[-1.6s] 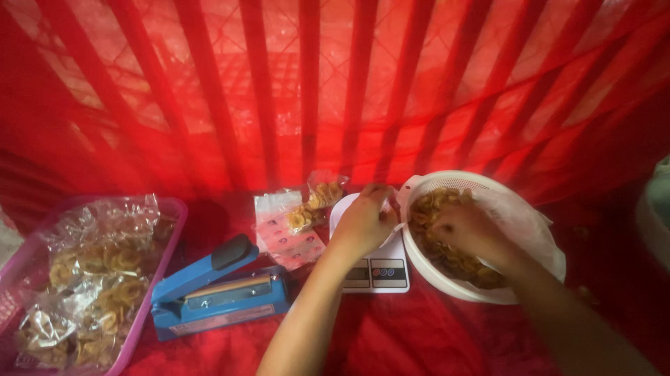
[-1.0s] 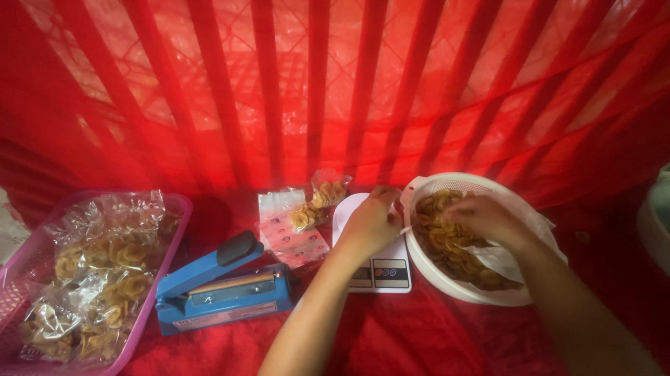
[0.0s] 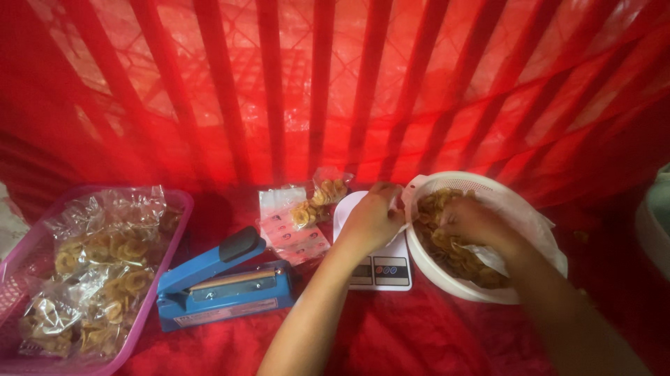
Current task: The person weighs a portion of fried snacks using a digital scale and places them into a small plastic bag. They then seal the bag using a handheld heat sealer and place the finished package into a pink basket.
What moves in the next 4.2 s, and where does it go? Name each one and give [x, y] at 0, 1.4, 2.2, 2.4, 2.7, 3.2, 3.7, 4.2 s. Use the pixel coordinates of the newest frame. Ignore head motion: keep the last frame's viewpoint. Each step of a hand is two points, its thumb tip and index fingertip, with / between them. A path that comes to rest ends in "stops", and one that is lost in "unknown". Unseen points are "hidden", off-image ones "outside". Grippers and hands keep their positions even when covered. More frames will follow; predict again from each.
small clear plastic snack bag: [399, 214] [400, 214] [389, 219] [384, 218] [382, 202] [377, 205] [373, 211] [376, 212]
left hand: [398, 212]/[400, 199] [400, 215]/[404, 197] [375, 208]/[391, 194] [384, 216]/[385, 198] [380, 208]/[387, 193] [376, 207]/[378, 207] [364, 224]/[370, 221] [375, 219]/[370, 220]
right hand: [444, 230]/[445, 224] [447, 194]/[439, 188] [398, 214]/[392, 214] [403, 214]/[393, 219] [406, 200]/[399, 205] [406, 189]/[384, 184] [396, 221]/[381, 224] [418, 217]/[400, 216]

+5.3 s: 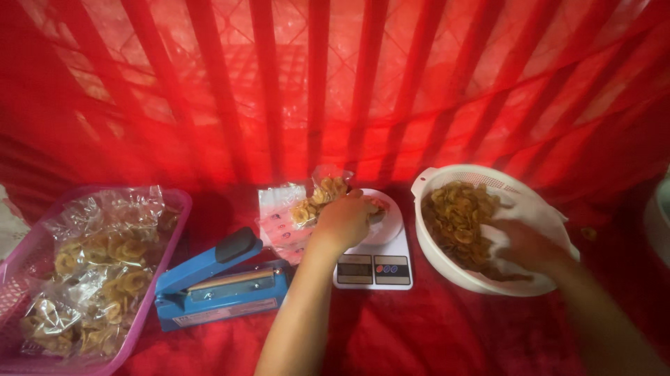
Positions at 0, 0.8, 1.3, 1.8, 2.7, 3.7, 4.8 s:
small clear plastic snack bag: [377, 209] [377, 210] [376, 210] [374, 211] [369, 210] [374, 215] [370, 222]
left hand: [373, 218]/[382, 213] [370, 223]/[379, 216] [367, 223]/[378, 217] [375, 218]/[380, 215] [363, 210]/[368, 205] [371, 222]/[377, 224] [355, 226]/[356, 225]
right hand: [484, 237]/[484, 226] [486, 224]/[483, 206] [434, 229]/[438, 220] [406, 214]/[406, 209] [378, 206]/[380, 202] [469, 254]/[463, 236] [383, 237]/[379, 227]

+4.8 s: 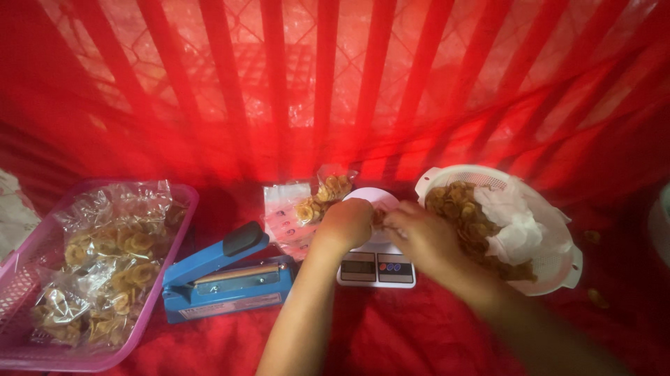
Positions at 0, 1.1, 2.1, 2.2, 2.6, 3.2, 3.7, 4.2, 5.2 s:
left hand: [363, 222]/[364, 222] [373, 227]/[369, 226] [359, 216]/[359, 215] [350, 209]/[354, 209] [368, 222]/[361, 208] [359, 217]/[360, 213] [352, 222]/[367, 217] [355, 222]/[375, 223] [358, 218]/[350, 211]
right hand: [391, 233]/[388, 224] [398, 231]/[391, 219] [410, 218]/[408, 214] [408, 212]/[408, 207] [396, 230]/[389, 217] [401, 228]/[399, 220] [398, 227]/[400, 227] [430, 215]/[426, 209] [389, 223]/[394, 214]

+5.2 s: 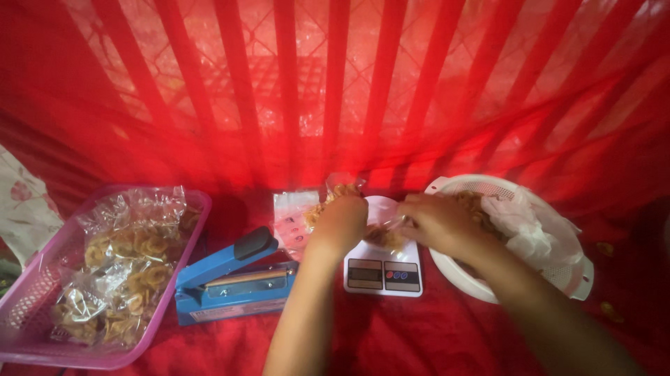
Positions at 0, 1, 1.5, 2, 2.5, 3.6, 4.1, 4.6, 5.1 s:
small clear plastic snack bag: [384, 234] [394, 193] [386, 206] [379, 220] [376, 222] [396, 206] [397, 199] [386, 214] [385, 214]
left hand: [367, 225]/[359, 218] [387, 188]/[374, 165] [382, 188]/[388, 196] [385, 201]/[390, 202] [379, 205]/[383, 207] [382, 186]/[387, 185] [391, 196]/[383, 169] [376, 176]/[372, 173] [386, 192]/[383, 193]
right hand: [397, 230]/[402, 221] [411, 190]/[421, 167] [417, 188]/[421, 173] [393, 217]/[400, 203] [395, 226]/[405, 220] [417, 185]/[414, 180] [409, 192]/[405, 187] [398, 202]/[395, 197] [400, 195]/[394, 191]

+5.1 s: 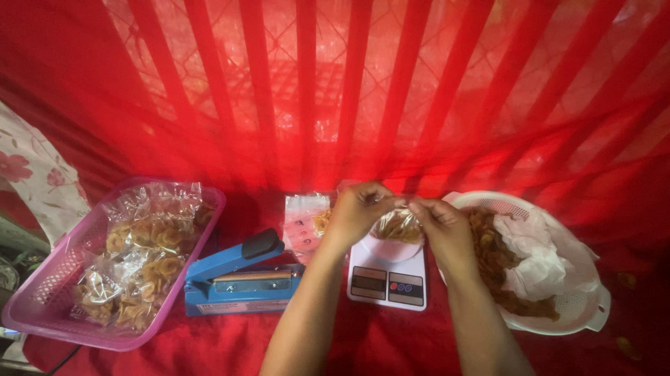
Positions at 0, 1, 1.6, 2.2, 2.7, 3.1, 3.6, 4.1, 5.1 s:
small clear plastic snack bag: [398, 223] [430, 207] [443, 203] [427, 212] [432, 207] [409, 206] [411, 209] [413, 210] [407, 218]
left hand: [400, 202]/[397, 202] [414, 208]/[417, 200] [410, 211]/[411, 203] [404, 209]/[403, 200] [393, 190]/[393, 185] [391, 187]/[394, 186] [397, 190]/[400, 186] [393, 187]/[397, 186] [392, 189]/[395, 185]
right hand: [415, 205]/[408, 201] [457, 190]/[450, 191] [484, 190]/[473, 187] [464, 191]/[451, 191] [471, 189]/[460, 189] [445, 197]/[437, 189] [437, 193]/[429, 189] [450, 191]/[454, 180] [434, 197]/[426, 191]

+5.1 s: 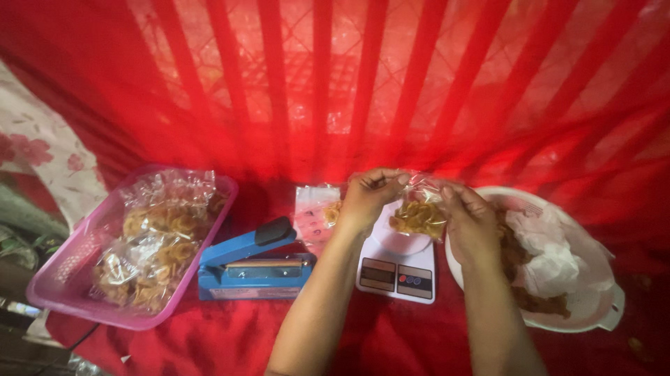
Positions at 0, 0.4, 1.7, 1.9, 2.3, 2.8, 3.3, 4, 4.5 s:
small clear plastic snack bag: [419, 209] [407, 209] [268, 279] [268, 280] [272, 279] [259, 274] [259, 275] [255, 277] [254, 277]
left hand: [404, 180]/[407, 176] [394, 179]/[396, 175] [256, 294]/[256, 281] [254, 295]/[254, 283] [254, 291]/[253, 277] [262, 289]/[257, 269] [257, 281]/[254, 268] [247, 279]/[238, 267] [245, 284]/[234, 275]
right hand: [447, 189]/[439, 183] [439, 194]/[428, 188] [272, 265]/[262, 260] [278, 253]/[271, 238] [271, 251]/[273, 245] [285, 283]/[271, 273] [285, 285]/[270, 273] [284, 285]/[266, 275] [281, 278]/[266, 267]

